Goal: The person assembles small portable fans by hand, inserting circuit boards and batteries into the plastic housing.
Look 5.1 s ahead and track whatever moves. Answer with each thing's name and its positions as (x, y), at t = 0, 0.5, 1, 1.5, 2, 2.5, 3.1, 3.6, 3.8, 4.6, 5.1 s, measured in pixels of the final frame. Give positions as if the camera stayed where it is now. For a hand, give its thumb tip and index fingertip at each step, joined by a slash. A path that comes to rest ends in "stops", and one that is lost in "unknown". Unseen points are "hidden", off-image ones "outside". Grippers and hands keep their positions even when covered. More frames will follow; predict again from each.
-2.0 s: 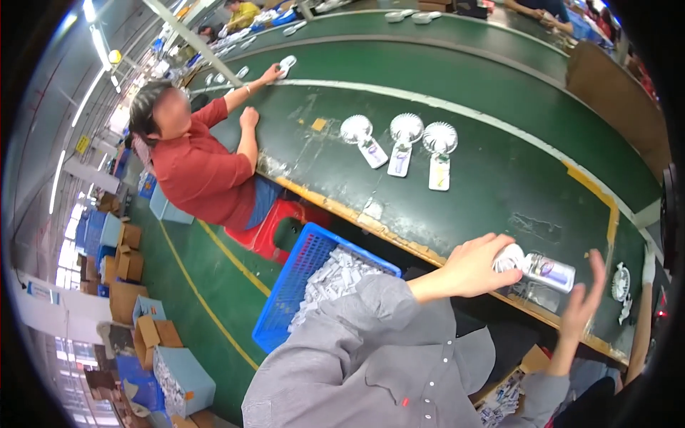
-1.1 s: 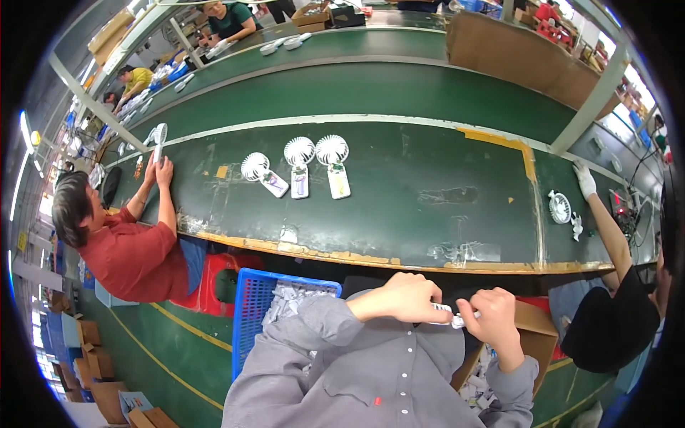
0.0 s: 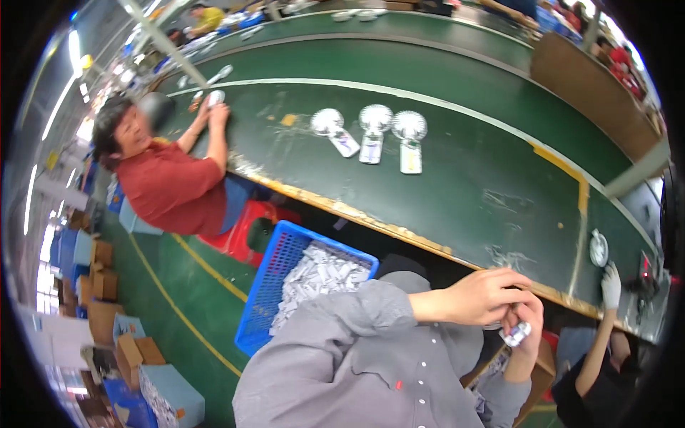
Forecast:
white mini fan with purple battery: (503, 316) (483, 337) (476, 324) (554, 315) (559, 322) (574, 316) (581, 321) (591, 294) (574, 257) (619, 248) (619, 248)
white mini fan with green battery: (410, 137) (410, 137) (410, 137) (410, 137) (410, 137) (410, 137) (410, 137) (445, 150) (455, 150) (530, 200) (510, 305)
left hand: (507, 306)/(529, 296) (506, 338)/(513, 334) (491, 333)/(502, 329) (475, 262)/(490, 252) (504, 236)/(513, 229) (542, 249)/(552, 245) (468, 154)/(464, 121) (446, 157)/(451, 128) (457, 160)/(458, 122) (541, 228)/(534, 158) (516, 293)/(536, 279)
right hand: (525, 307)/(512, 302) (519, 336)/(508, 338) (512, 365)/(506, 368) (530, 347)/(518, 356) (543, 344)/(537, 353) (494, 388)/(507, 384) (570, 321)/(556, 303) (581, 294)/(568, 287) (577, 270)/(568, 274) (500, 252)/(499, 240) (529, 283)/(518, 289)

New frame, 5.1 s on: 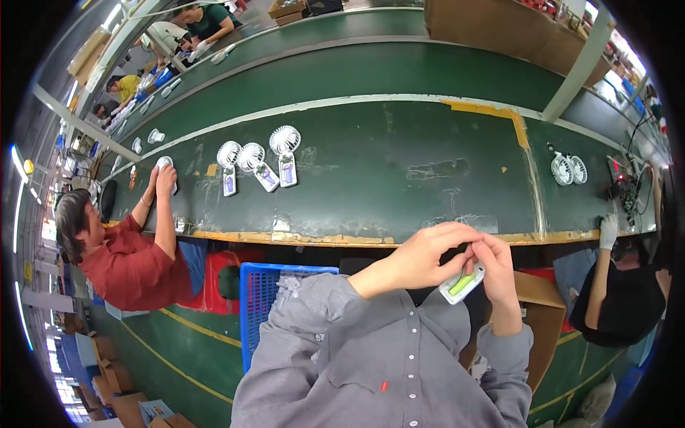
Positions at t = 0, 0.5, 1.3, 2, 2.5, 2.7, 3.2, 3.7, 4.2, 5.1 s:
white mini fan with green battery: (460, 273) (462, 285) (525, 217) (545, 188) (582, 197) (585, 198) (579, 193) stops
white mini fan with purple battery: (286, 151) (286, 151) (286, 151) (286, 151) (286, 151) (286, 151) (375, 140) (427, 159) (474, 193) (455, 267)
white mini fan with purple battery: (228, 164) (228, 164) (228, 164) (228, 164) (260, 154) (279, 138) (322, 137) (360, 151) stops
left hand: (463, 259)/(479, 236) (450, 255)/(455, 250) (501, 273)/(504, 266) (309, 166)/(279, 140) (275, 157)/(249, 136) (293, 142)/(267, 123) (342, 147)/(316, 121) (362, 164)/(339, 134) (434, 190)/(431, 152) (451, 258)/(471, 240)
right hand: (476, 242)/(466, 253) (470, 274)/(473, 283) (483, 297)/(491, 267) (553, 191)/(550, 194) (591, 205)/(591, 208) (577, 191)/(589, 199) (358, 183)/(363, 171) (448, 184)/(453, 169) (500, 195)/(483, 196) (489, 255)/(461, 259)

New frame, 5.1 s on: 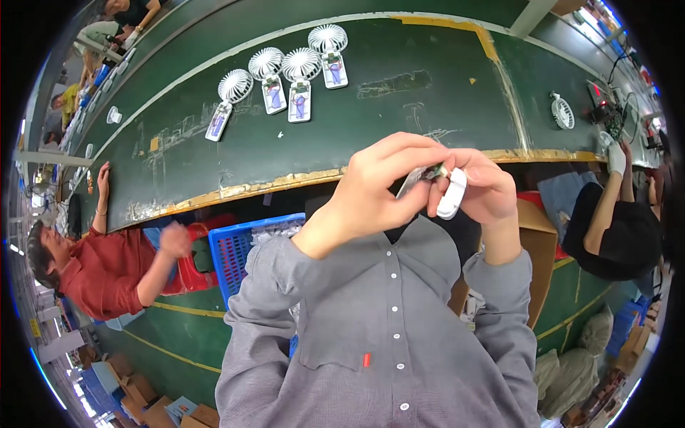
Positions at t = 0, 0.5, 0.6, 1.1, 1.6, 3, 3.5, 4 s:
white mini fan with purple battery: (430, 184) (435, 203) (446, 211) (429, 180) (453, 182) (533, 87) (546, 94) (546, 94)
left hand: (425, 177)/(447, 151) (429, 194)/(446, 182) (442, 206)/(458, 194) (448, 197)/(458, 184) (409, 134)/(425, 110) (240, 179)/(243, 167) (243, 165)/(239, 165) (245, 190)/(240, 185)
right hand: (473, 169)/(437, 177) (455, 190)/(451, 207) (469, 202)/(461, 218) (525, 276)/(518, 287) (463, 212)/(444, 172) (521, 106)/(522, 102) (438, 110)/(451, 98) (435, 108)/(446, 99)

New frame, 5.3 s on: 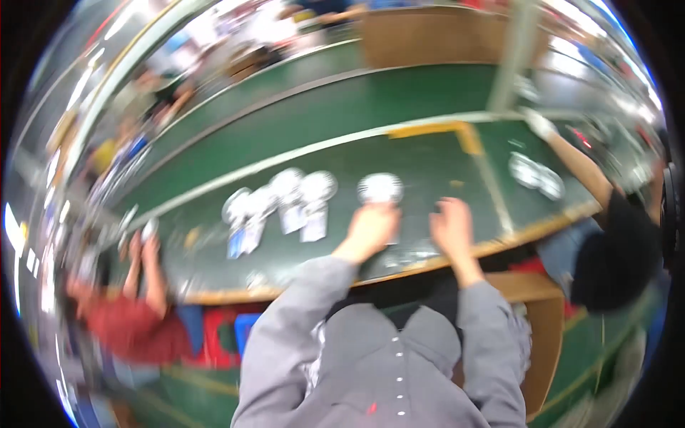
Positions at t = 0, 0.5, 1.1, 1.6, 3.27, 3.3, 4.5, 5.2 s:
white mini fan with purple battery: (380, 196) (378, 214) (391, 244) (402, 288) (446, 297) (456, 301) (530, 171) (530, 171)
white mini fan with blue battery: (237, 216) (237, 216) (237, 216) (237, 216) (237, 216) (237, 216) (245, 204) (239, 207)
left hand: (392, 220)/(390, 218) (381, 235)/(383, 227) (376, 256)/(389, 232) (414, 290)/(427, 279) (440, 287)/(447, 276) (446, 288)/(453, 278) (248, 213)/(234, 196) (228, 197)/(229, 190)
right hand: (439, 214)/(443, 204) (392, 246)/(394, 227) (420, 249)/(414, 263) (418, 291)/(418, 305) (466, 322)/(495, 288) (458, 321)/(486, 286) (458, 222)/(459, 205) (398, 272)/(396, 258)

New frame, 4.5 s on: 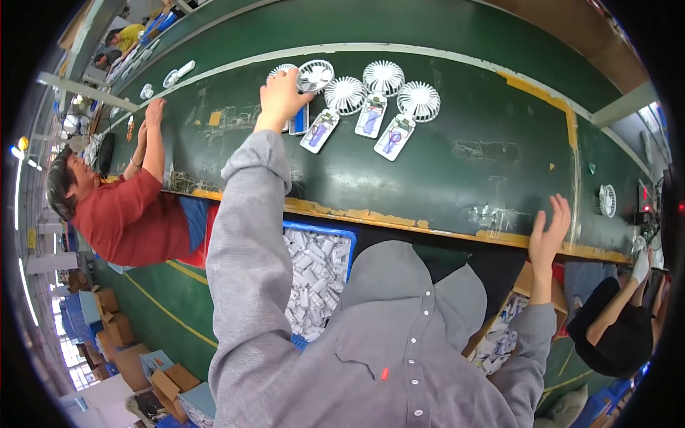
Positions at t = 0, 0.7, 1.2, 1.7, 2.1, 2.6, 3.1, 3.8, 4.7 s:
white mini fan with blue battery: (311, 85) (308, 86) (521, 204) (498, 250) (520, 302) (448, 281) (434, 306) (557, 310) (561, 236)
left hand: (309, 96)/(296, 71) (293, 69)/(296, 61) (533, 208)/(546, 199) (496, 251)/(502, 234) (517, 286)/(525, 277) (479, 289)/(483, 284) (450, 242)/(453, 231) (533, 220)/(561, 211) (536, 211)/(557, 195)
right hand: (546, 212)/(555, 196) (483, 239)/(487, 223) (508, 222)/(540, 191) (514, 267)/(515, 252) (524, 273)/(529, 260) (482, 278)/(479, 285) (542, 348)/(533, 352) (510, 337)/(521, 335) (569, 230)/(565, 214)

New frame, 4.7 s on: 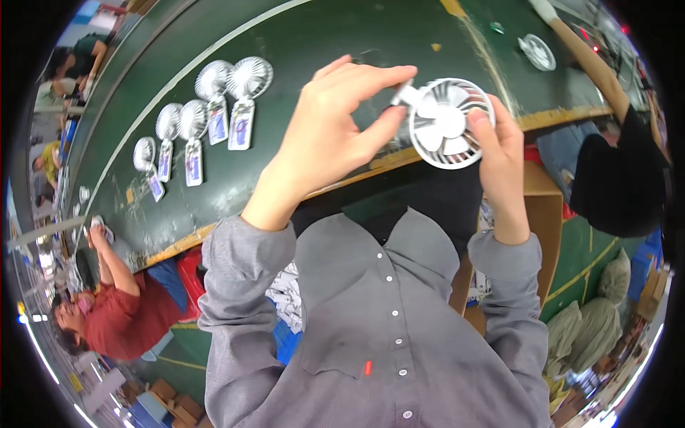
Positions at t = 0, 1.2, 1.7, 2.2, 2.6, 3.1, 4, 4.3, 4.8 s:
white mini fan with purple battery: (247, 93) (309, 49) (337, 50) (445, 138) (503, 214) (466, 237) (484, 242) (499, 254) (473, 177)
white mini fan with blue battery: (451, 123) (516, 76) (536, 61) (536, 61) (536, 61) (536, 61) hidden hidden hidden
left hand: (396, 111)/(413, 74) (332, 57)/(280, 18) (364, 70)/outside (436, 151)/(393, 72) (487, 218)/(503, 180) (449, 240)/(473, 238) (483, 234)/(503, 224) (510, 146)/(518, 122) (350, 74)/(347, 55)
right hand: (476, 108)/(463, 91) (527, 87)/(520, 86) (479, 60)/(491, 52) (521, 168)/(510, 155) (563, 227)/(527, 234) (451, 240)/(444, 239) (489, 249)/(501, 222) (499, 205)/(465, 210) (509, 141)/(474, 127)

